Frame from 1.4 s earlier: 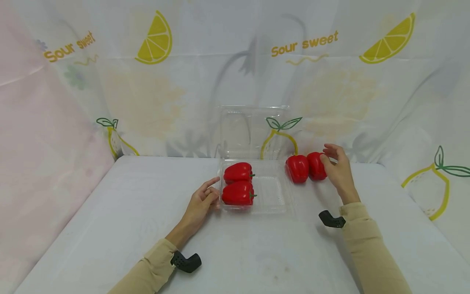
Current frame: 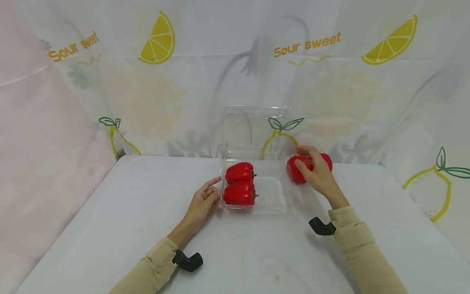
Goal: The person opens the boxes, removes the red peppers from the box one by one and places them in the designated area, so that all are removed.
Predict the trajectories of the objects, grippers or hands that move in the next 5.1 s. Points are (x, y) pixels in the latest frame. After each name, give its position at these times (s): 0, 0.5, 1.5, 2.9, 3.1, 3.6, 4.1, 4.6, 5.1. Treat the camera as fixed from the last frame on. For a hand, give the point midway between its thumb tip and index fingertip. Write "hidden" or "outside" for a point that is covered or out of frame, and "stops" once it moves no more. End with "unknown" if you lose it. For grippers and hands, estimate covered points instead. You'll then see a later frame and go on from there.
right hand: (293, 155) (284, 160) (255, 181) (240, 194) (241, 193) (243, 189) (244, 186) (245, 183) (247, 181)

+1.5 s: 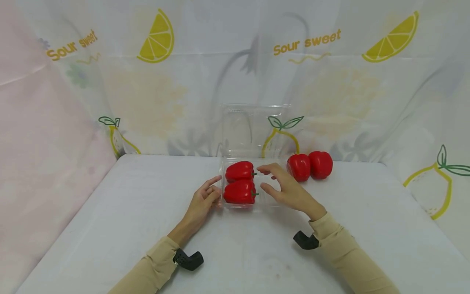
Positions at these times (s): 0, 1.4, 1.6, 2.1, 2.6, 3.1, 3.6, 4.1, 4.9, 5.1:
red bell pepper: (239, 192) (239, 192) (240, 192) (241, 190) (241, 189) (240, 187) (242, 186) (249, 182) (261, 180) (265, 179)
right hand: (256, 180) (241, 193) (241, 192) (243, 188) (244, 185) (245, 182) (247, 180) (254, 178) (263, 178) (267, 178)

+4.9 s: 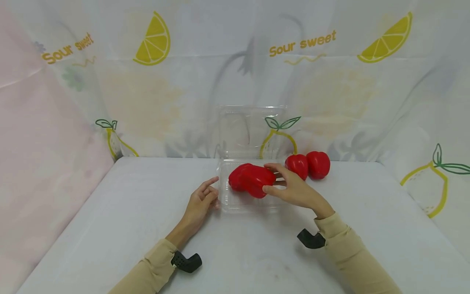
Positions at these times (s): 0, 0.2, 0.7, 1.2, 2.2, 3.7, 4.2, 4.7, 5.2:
red bell pepper: (258, 181) (263, 180) (272, 180) (282, 177) (300, 175) (307, 189) stops
right hand: (260, 179) (264, 179) (272, 180) (283, 177) (296, 175) (303, 186) stops

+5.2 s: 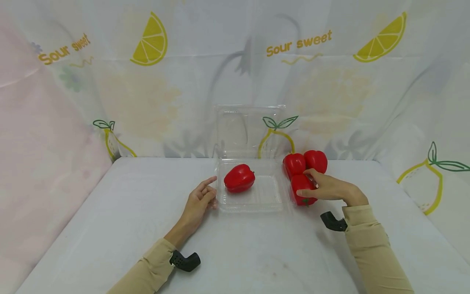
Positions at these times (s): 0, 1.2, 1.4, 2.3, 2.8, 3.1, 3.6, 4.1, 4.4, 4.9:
right hand: (298, 185) (281, 174) (277, 175) (255, 184) (249, 183) (244, 183) (237, 182) (232, 182) stops

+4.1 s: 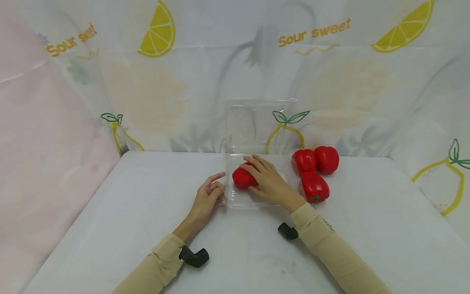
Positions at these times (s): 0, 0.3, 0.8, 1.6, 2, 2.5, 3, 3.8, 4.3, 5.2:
red bell pepper: (247, 176) (247, 176) (248, 177) (253, 175) (261, 174) (273, 168) (287, 163) (307, 162) (322, 162) (341, 169)
right hand: (241, 178) (241, 179) (242, 179) (248, 177) (256, 172) (269, 164) (284, 159) (304, 155) (323, 155) (340, 163)

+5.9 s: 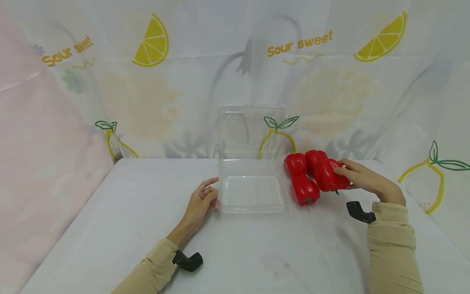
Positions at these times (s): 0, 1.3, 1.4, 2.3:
red bell pepper: (332, 176) (331, 183) stops
right hand: (329, 170) (328, 177) stops

